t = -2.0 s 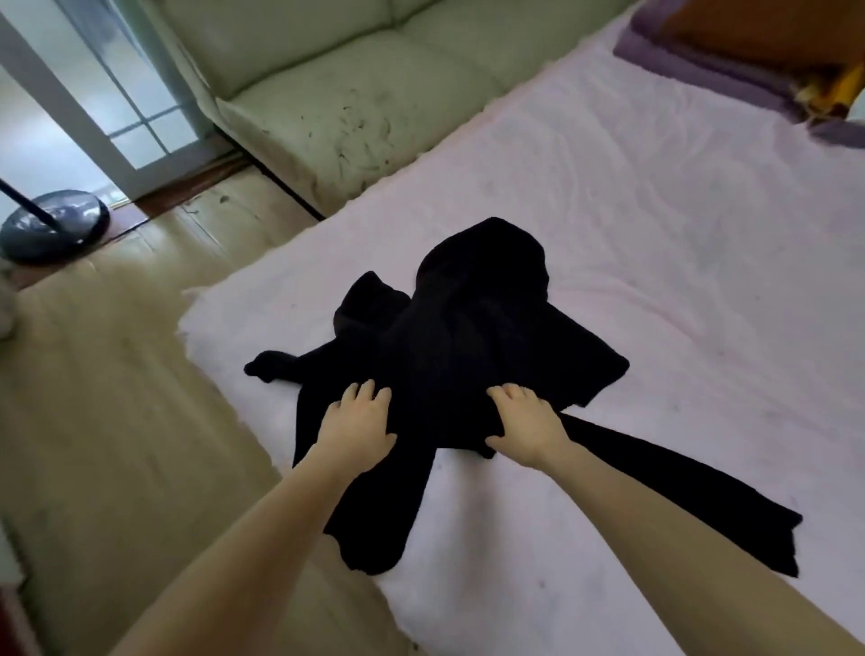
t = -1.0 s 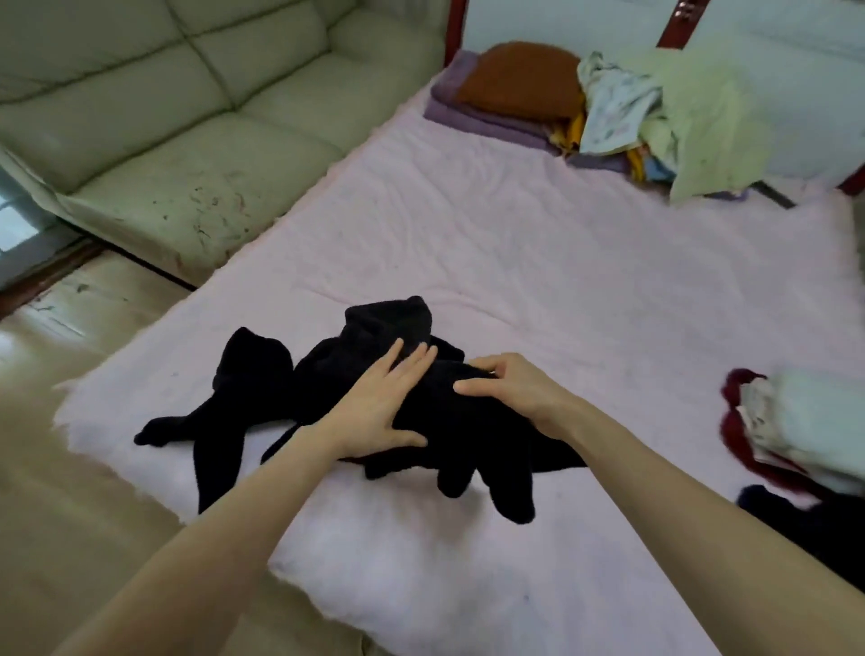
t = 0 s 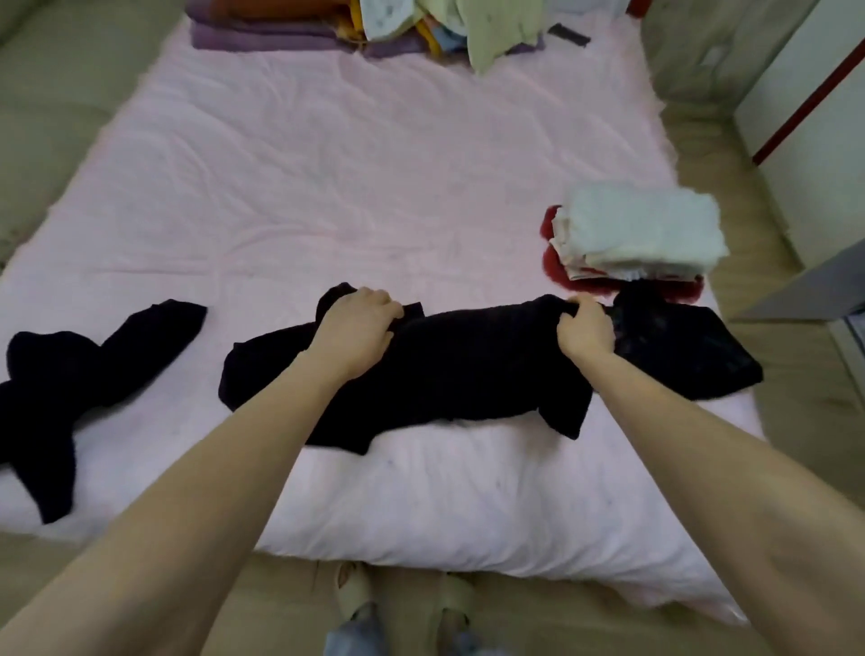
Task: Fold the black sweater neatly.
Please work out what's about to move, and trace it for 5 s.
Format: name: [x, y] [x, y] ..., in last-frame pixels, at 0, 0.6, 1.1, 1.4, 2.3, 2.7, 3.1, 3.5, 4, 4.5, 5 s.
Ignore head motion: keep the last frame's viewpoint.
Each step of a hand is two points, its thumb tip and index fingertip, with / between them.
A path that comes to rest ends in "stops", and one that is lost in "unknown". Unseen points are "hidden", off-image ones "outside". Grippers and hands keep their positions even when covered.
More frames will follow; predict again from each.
black sweater: [426, 368] [400, 364] [395, 355] [399, 345] [380, 299] [385, 311] [396, 329] [394, 353] [394, 346] [392, 382] [371, 377]
left hand: [387, 326]/[398, 308] [335, 431]/[350, 392] [331, 381]/[335, 386] [318, 344]/[323, 358] [316, 67]/[328, 79] [376, 172]/[348, 149] [339, 134]/[344, 175] [368, 165]/[379, 132] [244, 162]/[282, 144] [433, 214]/[401, 249] [368, 200]/[357, 223]
right hand: [565, 317]/[570, 302] [473, 421]/[451, 393] [455, 387]/[443, 372] [461, 368]/[465, 367] [393, 191]/[404, 164] [376, 101]/[402, 150] [402, 164]/[414, 156] [404, 171]/[407, 174] [508, 272]/[512, 270] [440, 290]/[457, 242] [391, 260]/[396, 226]

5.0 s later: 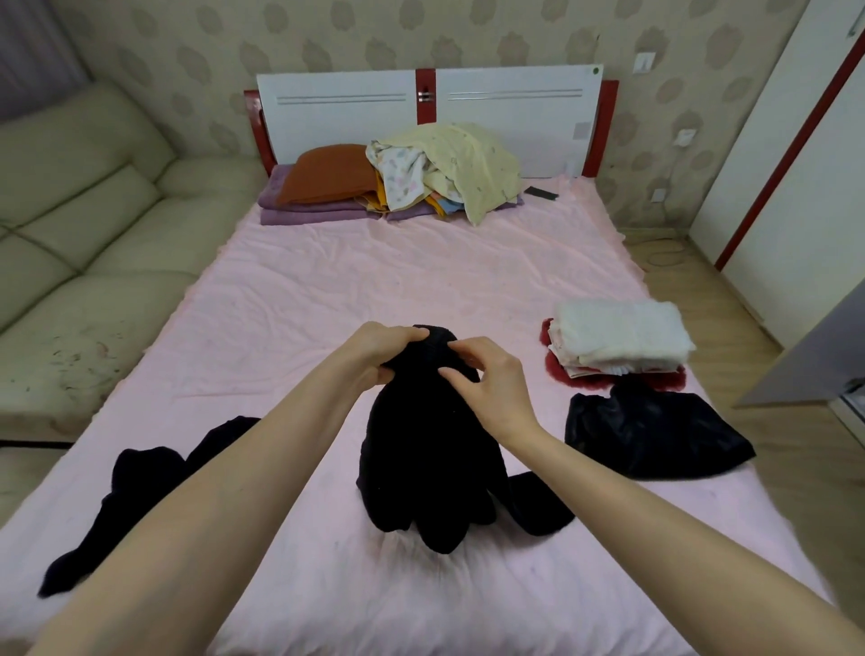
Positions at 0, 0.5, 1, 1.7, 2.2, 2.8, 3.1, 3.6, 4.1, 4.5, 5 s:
black sweater: [430, 446] [432, 435] [436, 442] outside outside outside outside outside outside outside outside
left hand: [427, 333]/[418, 346] [386, 340]/[377, 309] [311, 347]/[322, 343] [256, 566]/[245, 542] outside outside [301, 638]/outside [240, 640]/[259, 643] outside/[207, 632] outside outside
right hand: [444, 367]/[445, 347] [503, 336]/[501, 330] [500, 323]/[524, 320] [520, 569]/[561, 526] outside outside [336, 595]/[399, 653] [423, 624]/[418, 579] outside/[568, 642] outside [577, 634]/outside

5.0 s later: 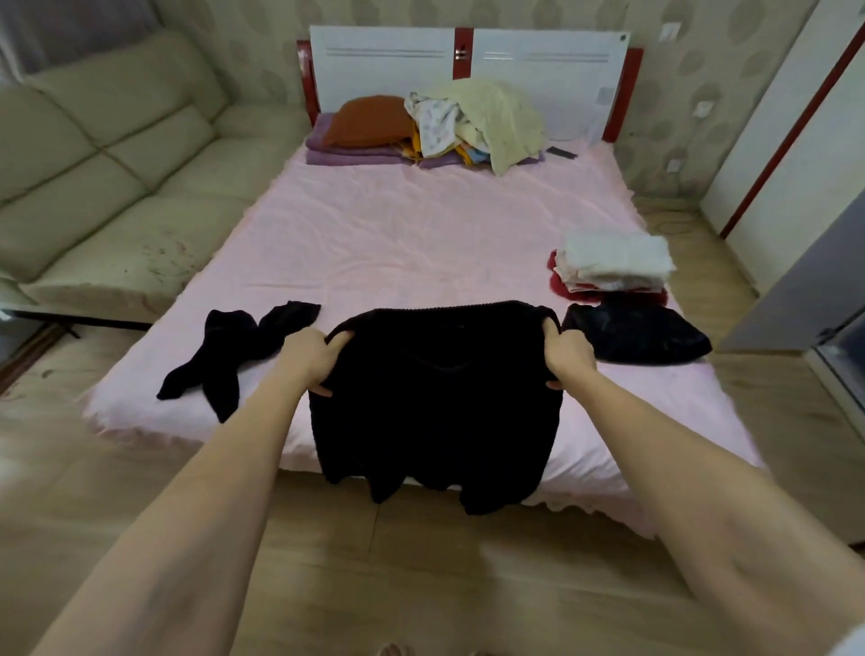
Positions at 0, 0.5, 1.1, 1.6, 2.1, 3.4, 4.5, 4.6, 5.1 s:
black sweater: [435, 402] [445, 382] [412, 293] [408, 277] [421, 318] [432, 310] [429, 321] stops
left hand: [351, 332]/[333, 364] [340, 281]/[331, 307] [347, 205]/[340, 218] [374, 217]/[370, 224] [406, 274]/[396, 261] [435, 261]/[434, 250] [463, 283]/[465, 269] stops
right hand: [547, 320]/[549, 349] [550, 285]/[558, 305] [493, 212]/[495, 227] [456, 222]/[459, 233] [443, 277]/[451, 267] [468, 262]/[468, 269] [482, 273]/[482, 275] [484, 273]/[482, 271] [489, 273]/[488, 266]

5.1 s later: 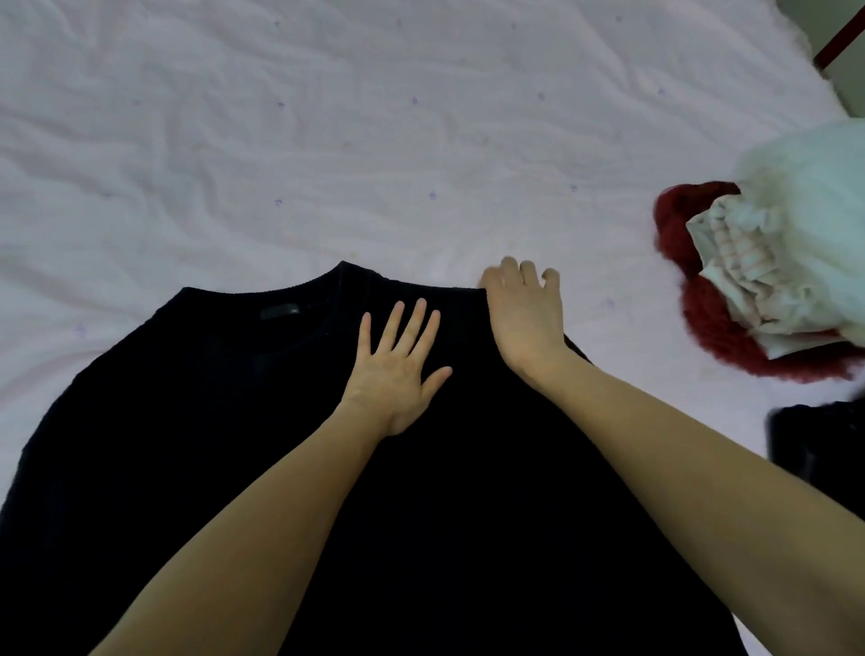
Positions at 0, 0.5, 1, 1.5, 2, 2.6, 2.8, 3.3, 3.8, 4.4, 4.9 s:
black sweater: [358, 527] [327, 564] [227, 577] [185, 581] [175, 548] outside outside outside outside outside outside
left hand: [448, 364]/[434, 309] [210, 368]/[213, 342] [54, 420]/[73, 427] outside [36, 434]/[46, 377] outside outside outside outside outside outside
right hand: [502, 305]/[495, 274] [350, 383]/[336, 337] [125, 369]/[84, 351] [86, 369]/[105, 358] [69, 357]/[83, 318] outside/[28, 500] outside outside outside outside outside

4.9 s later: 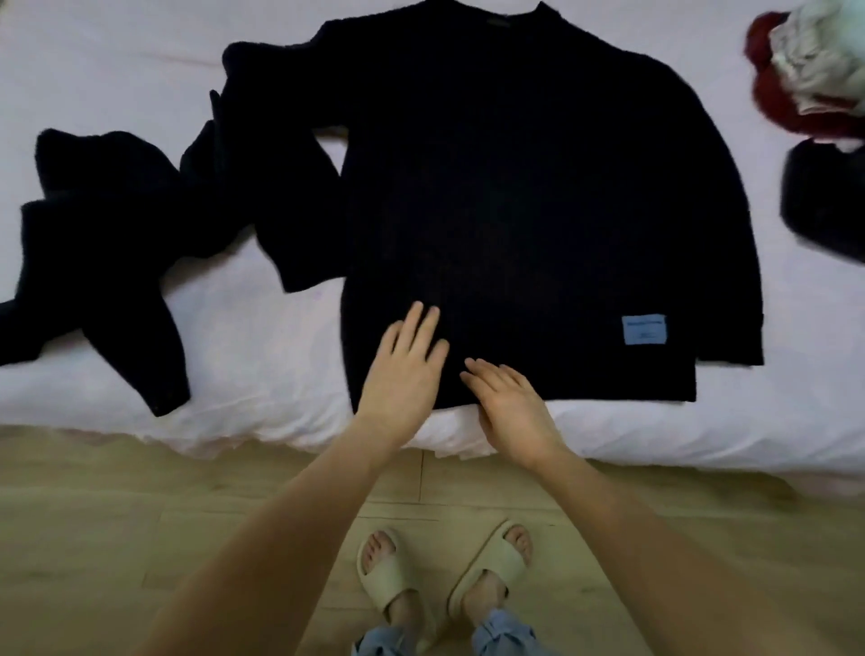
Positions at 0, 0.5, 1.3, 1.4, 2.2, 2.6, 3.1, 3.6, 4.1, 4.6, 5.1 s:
black sweater: [514, 210] [536, 224] [596, 219] [584, 221] [544, 190] [556, 173] [526, 187] [573, 150] [625, 107] [665, 99] [725, 60]
left hand: [435, 366]/[441, 330] [605, 378]/[625, 345] [629, 370]/[656, 348] [625, 379]/[645, 355] [688, 228]/[668, 205] [698, 233]/[678, 209] [681, 199]/[674, 201] [689, 92]/[676, 96] [695, 144]/[679, 112] [788, 165]/[784, 158] outside
right hand: [485, 405]/[463, 364] [677, 389]/[695, 353] [757, 392]/[729, 378] [723, 407]/[690, 388] [824, 236]/[806, 215] [770, 199]/[760, 187] [702, 150]/[689, 126] [740, 117]/[751, 109] [775, 179]/[771, 172] [858, 191]/[846, 178] outside

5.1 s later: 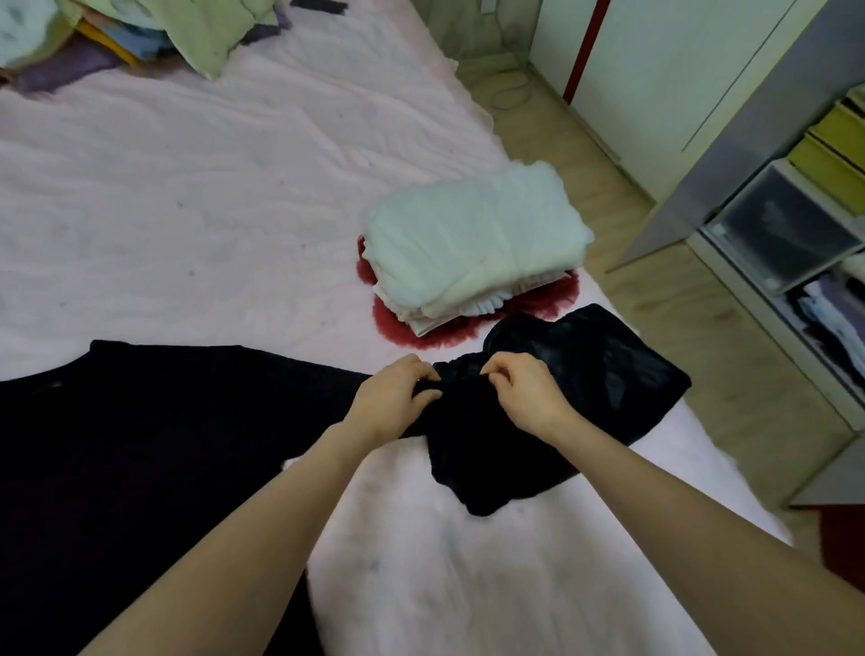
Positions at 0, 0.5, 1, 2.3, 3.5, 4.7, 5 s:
black sweater: [142, 494] [187, 432] [216, 414] [85, 519] [135, 474] [232, 410] [138, 449]
left hand: [439, 384]/[439, 381] [433, 317]/[427, 332] [451, 337]/[450, 353] [255, 373]/[235, 347] [391, 381]/[357, 320] [483, 316]/[468, 323] [429, 286]/[429, 346]
right hand: [499, 371]/[481, 378] [504, 377]/[517, 406] [573, 334]/[567, 322] [275, 357]/[289, 348] [385, 342]/[405, 340] [525, 347]/[541, 342] [443, 312]/[451, 314]

